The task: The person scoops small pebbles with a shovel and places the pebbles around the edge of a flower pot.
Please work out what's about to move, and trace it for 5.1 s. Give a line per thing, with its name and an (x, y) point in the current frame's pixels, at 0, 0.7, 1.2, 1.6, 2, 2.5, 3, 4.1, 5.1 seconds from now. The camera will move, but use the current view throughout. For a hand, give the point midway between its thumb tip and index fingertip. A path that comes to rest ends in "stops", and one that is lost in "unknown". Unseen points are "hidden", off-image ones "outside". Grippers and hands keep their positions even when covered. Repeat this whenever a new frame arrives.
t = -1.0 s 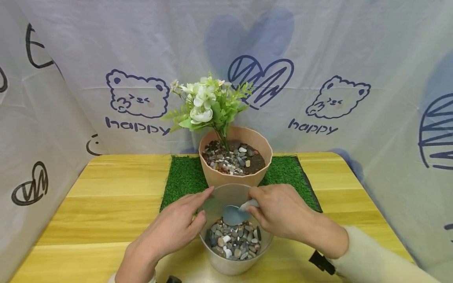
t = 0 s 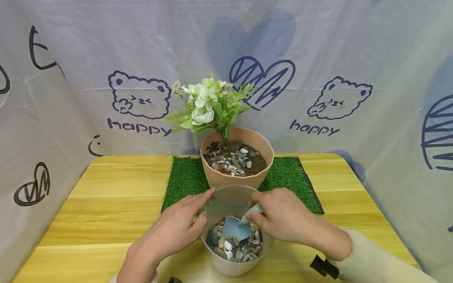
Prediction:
small light blue shovel: (241, 224) (245, 228) (243, 236) (245, 238) (246, 237) (245, 238) (245, 236) (244, 222) (245, 234)
right hand: (246, 209) (248, 209) (247, 215) (250, 216) (251, 215) (250, 219) (251, 214) (248, 210) (247, 216)

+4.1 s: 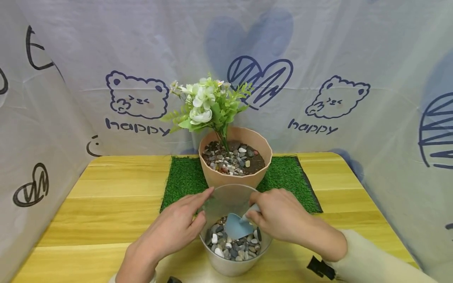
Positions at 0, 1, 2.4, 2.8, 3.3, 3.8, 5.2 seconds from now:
small light blue shovel: (243, 221) (243, 234) (245, 227) (247, 226) (248, 224) (249, 224) (277, 142)
right hand: (246, 209) (246, 215) (263, 200) (266, 199) (268, 199) (268, 199) (296, 134)

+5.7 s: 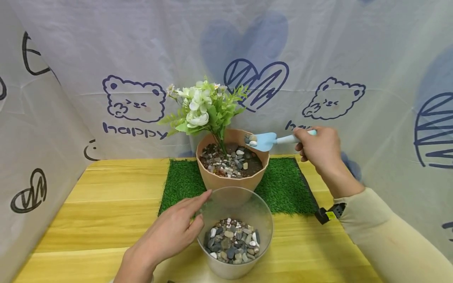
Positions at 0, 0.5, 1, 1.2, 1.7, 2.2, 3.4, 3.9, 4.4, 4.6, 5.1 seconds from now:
small light blue shovel: (275, 141) (273, 139) (271, 138) (273, 141) (264, 176) (238, 209) (238, 211) (239, 224) (241, 227) (243, 233) (246, 235)
right hand: (290, 134) (284, 133) (282, 135) (284, 136) (284, 163) (247, 201) (246, 206) (244, 213) (245, 212) stops

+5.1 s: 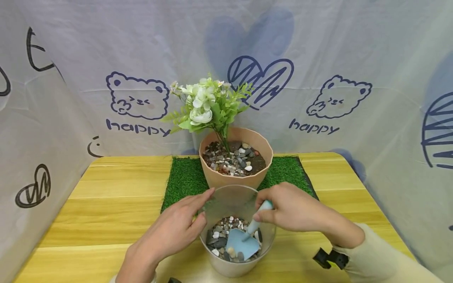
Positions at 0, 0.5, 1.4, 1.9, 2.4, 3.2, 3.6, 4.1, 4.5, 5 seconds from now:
small light blue shovel: (248, 234) (245, 236) (242, 226) (246, 218) (255, 208) (283, 151) (284, 149) (286, 146) (286, 144) (282, 144)
right hand: (251, 212) (250, 213) (259, 199) (266, 195) (279, 184) (303, 140) (300, 138) stops

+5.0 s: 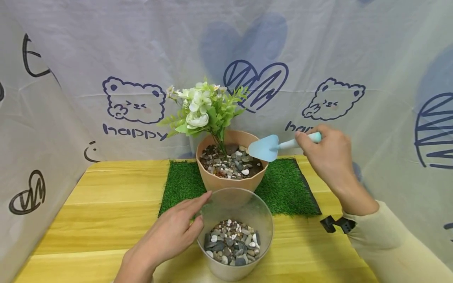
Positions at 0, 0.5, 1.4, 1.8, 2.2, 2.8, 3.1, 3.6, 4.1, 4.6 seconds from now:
small light blue shovel: (278, 146) (258, 189) (230, 220) (244, 216) (239, 226) (237, 233) (237, 233) (236, 234) (238, 236) (242, 239)
right hand: (295, 138) (272, 174) (236, 213) (248, 210) (242, 211) (240, 216) (240, 217) (241, 217) (243, 217) (251, 216)

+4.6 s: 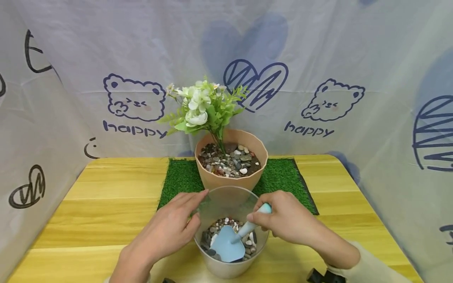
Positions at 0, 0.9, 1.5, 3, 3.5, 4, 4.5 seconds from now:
small light blue shovel: (238, 237) (242, 233) (252, 212) (261, 164) (239, 209) (230, 216) (231, 219)
right hand: (248, 215) (259, 209) (275, 190) (282, 153) (248, 197) (238, 205) (236, 208)

